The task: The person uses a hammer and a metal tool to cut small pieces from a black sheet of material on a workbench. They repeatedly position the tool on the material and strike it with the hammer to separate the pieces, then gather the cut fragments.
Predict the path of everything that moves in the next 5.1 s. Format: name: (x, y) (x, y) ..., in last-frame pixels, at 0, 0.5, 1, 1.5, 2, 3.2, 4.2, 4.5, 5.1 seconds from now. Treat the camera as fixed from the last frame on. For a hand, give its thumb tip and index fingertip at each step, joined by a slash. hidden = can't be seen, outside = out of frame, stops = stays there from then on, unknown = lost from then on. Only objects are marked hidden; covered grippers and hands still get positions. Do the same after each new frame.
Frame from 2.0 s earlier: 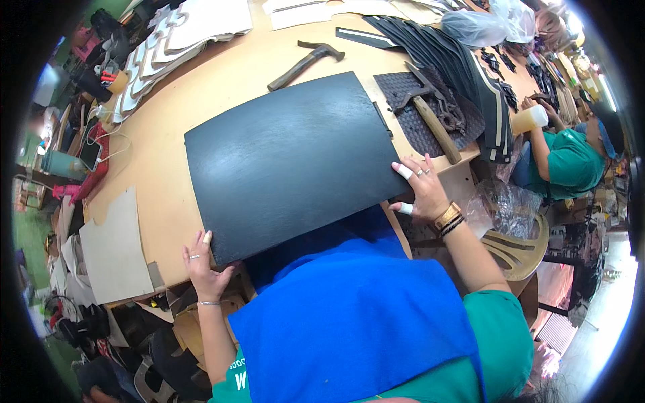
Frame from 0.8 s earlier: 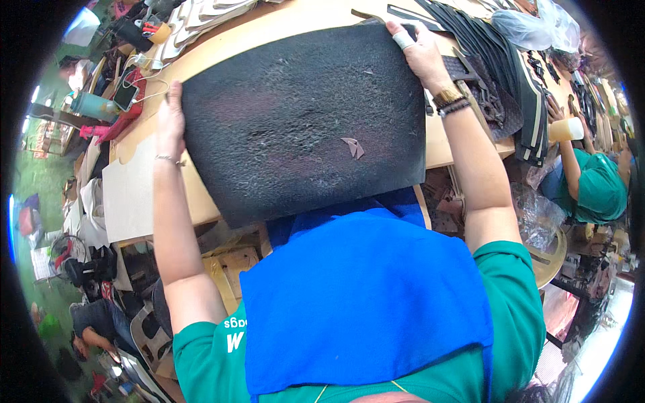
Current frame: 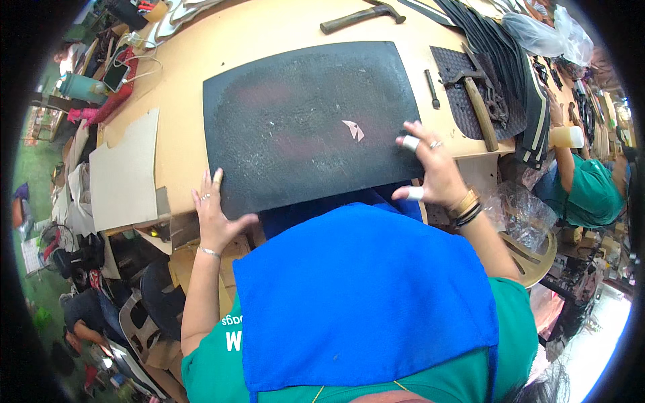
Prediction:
black cutting board: (312, 123) (314, 107) stops
small pink scrap: (354, 130) (354, 130) (359, 120) (362, 108) hidden hidden hidden hidden hidden
metal hole punch: (431, 89) (431, 89) (431, 89) (431, 89) (431, 89) (405, 84) (356, 86) (360, 84) (381, 63)
dark-handled hammer: (361, 17) (361, 17) (361, 17) (367, 13) (353, 12) (333, 15) stops
large scissors: (487, 89) (487, 89) (487, 89) (487, 89) (487, 89) (487, 89) (490, 74) (485, 78) (448, 38)
left hand: (260, 222)/(222, 172) (261, 199)/(223, 152) (238, 163)/(213, 123) (338, 40)/(326, 22) (319, 21)/(310, 15) (403, 72)/(406, 75) (372, 88)/(381, 92) (376, 89)/(384, 93) (409, 86)/(382, 54)
right hand: (394, 192)/(403, 142) (390, 172)/(401, 130) (367, 119)/(352, 109) (363, 115)/(356, 108) (441, 160)/(442, 154) (411, 96)/(417, 88) (502, 85)/(505, 82) (488, 88)/(498, 85) (445, 48)/(446, 40)

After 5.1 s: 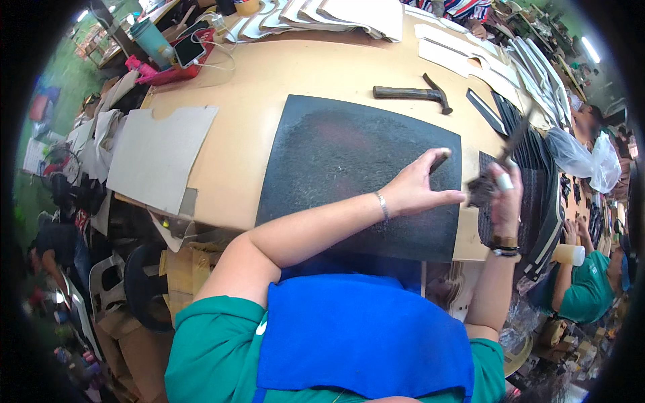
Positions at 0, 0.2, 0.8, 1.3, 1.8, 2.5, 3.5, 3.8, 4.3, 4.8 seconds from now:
metal hole punch: (439, 161) hidden hidden hidden hidden (295, 196) (311, 213) stops
large scissors: (504, 159) (416, 110) (191, 94) (202, 82) (201, 73) (226, 74) stops
left hand: (458, 196)/(445, 155) (429, 161)/(406, 124) (201, 103)/(187, 105) (207, 89)/(186, 82) (195, 84)/(186, 85) (303, 193)/(303, 181) (321, 210)/(322, 201) (324, 210)/(323, 201) stops
right hand: (497, 166)/(500, 157) (417, 131)/(416, 117) (416, 221)/(423, 208) (405, 229)/(416, 216) (452, 218)/(462, 208) (485, 204)/(487, 201) (475, 190)/(473, 175) (477, 178)/(473, 168) (505, 173)/(507, 168) (478, 169)/(478, 162)

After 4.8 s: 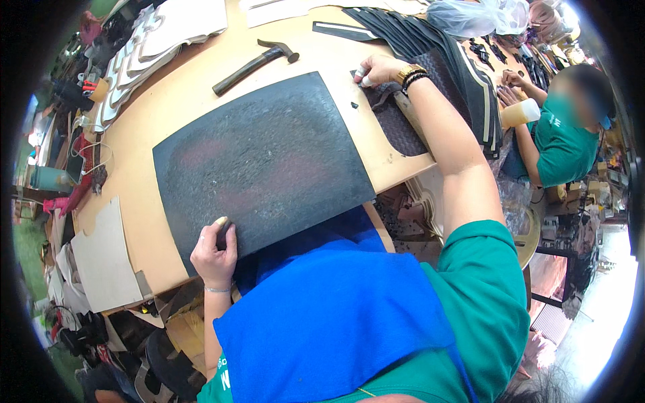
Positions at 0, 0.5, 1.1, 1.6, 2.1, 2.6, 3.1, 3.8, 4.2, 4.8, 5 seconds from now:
metal hole punch: (222, 235) (223, 234) (222, 234) (222, 234) (220, 235) (224, 236) (292, 177) (250, 223) (262, 230) (240, 180) (242, 181)
left hand: (230, 226)/(223, 220) (230, 226)/(224, 219) (231, 225)/(223, 219) (231, 225)/(223, 219) (229, 225)/(222, 220) (232, 227)/(224, 221) (289, 177)/(286, 155) (265, 216)/(256, 235) (278, 220)/(269, 230) (237, 190)/(232, 177) (242, 190)/(233, 175)
right hand: (361, 87)/(358, 80) (368, 88)/(367, 78) (359, 90)/(354, 84) (357, 100)/(350, 96) (347, 83)/(344, 75) (408, 167)/(408, 162) (309, 173)/(300, 158) (426, 52)/(438, 39) (383, 39)/(387, 37) (473, 84)/(498, 85) (473, 101)/(494, 97)

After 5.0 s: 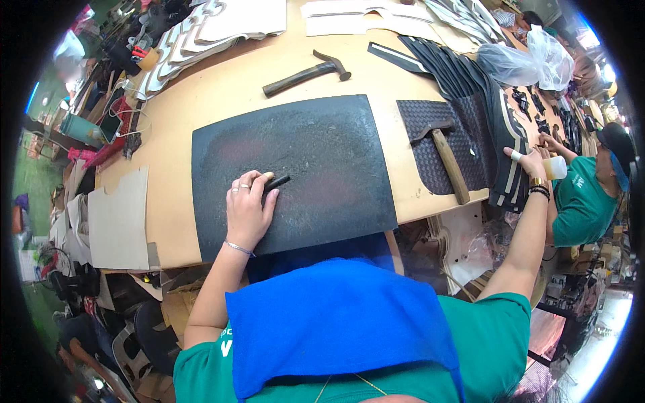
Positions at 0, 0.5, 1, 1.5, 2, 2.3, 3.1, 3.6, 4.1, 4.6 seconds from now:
dark-handled hammer: (304, 76) (304, 76) (304, 76) (304, 78) (304, 80) (397, 80) (385, 79) stops
thick stack of black leather strips: (504, 131) (508, 137) (489, 87) (297, 17) (242, 35) (216, 47) (250, 76) (242, 79) stops
black leather strip with beige trim: hidden hidden hidden hidden (458, 79) (458, 79) (458, 79) (469, 71) (326, 38) (226, 71)
left hand: (272, 193)/(267, 177) (297, 183)/(294, 158) (440, 73)/(485, 27) outside unknown
right hand: (506, 149)/(526, 147) (506, 140)/(516, 132) (511, 50)/(493, 49) outside/(360, 2) (339, 80)/(336, 71) (415, 95)/(421, 90) (454, 126)/(464, 122) (454, 79)/(464, 78) outside (287, 38)/(310, 38)

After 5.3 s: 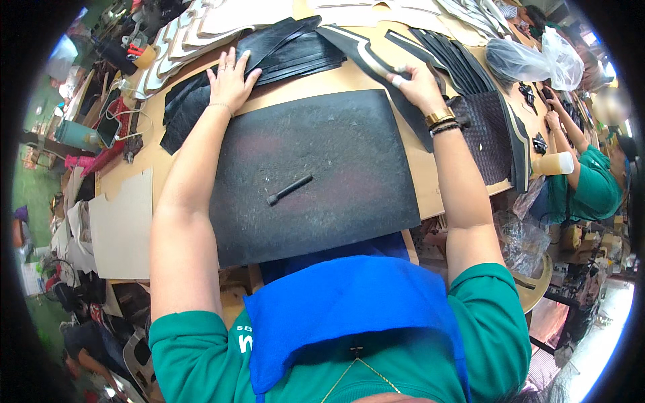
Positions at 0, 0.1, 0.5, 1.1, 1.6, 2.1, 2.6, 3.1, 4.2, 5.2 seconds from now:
black leather strip with beige trim: (383, 71) (398, 75) (356, 29) (366, 30) (369, 11) outside (243, 56) (230, 56) (286, 34) (286, 34)
left hand: (262, 72)/(247, 49) (290, 75)/(278, 39) (330, 10)/outside (280, 78)/(252, 44) (250, 75)/(245, 58) (272, 72)/(255, 49) (220, 43)/(231, 38) (175, 59)/(180, 58) (204, 116)/(197, 93) (342, 134)/(345, 95)
right hand: (383, 79)/(391, 74) (384, 67)/(384, 65) (391, 50)/(383, 38) (356, 12)/(368, 3) outside outside (280, 72)/(282, 53) (298, 30)/(302, 21) (513, 125)/(526, 126) (536, 152)/(531, 152)

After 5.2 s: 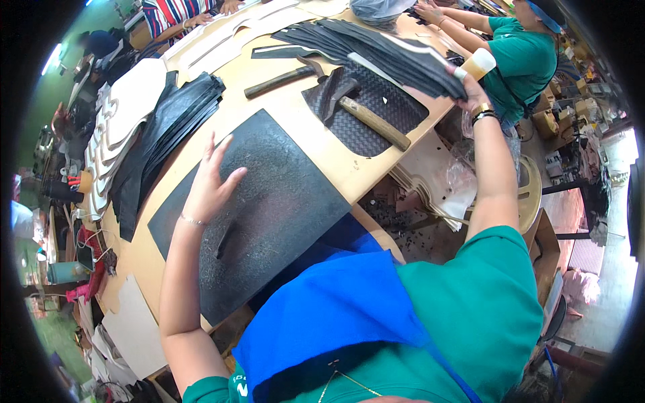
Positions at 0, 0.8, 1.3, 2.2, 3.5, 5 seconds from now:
bundle of black leather strips: (408, 60) (234, 55) (151, 148) (172, 141) stops
bundle of black leather strips: (317, 38) (317, 38) (317, 38) (371, 47) (229, 60) (157, 145)
left hand: (241, 172)/(227, 138) (238, 2)/outside (98, 187)/(108, 178) (168, 194)/(147, 183) outside (185, 213)/(174, 199)
right hand: (446, 69)/(445, 73) (324, 32)/(255, 74) (210, 82)/(228, 75) (418, 59)/(431, 55) outside (380, 70)/(395, 67)

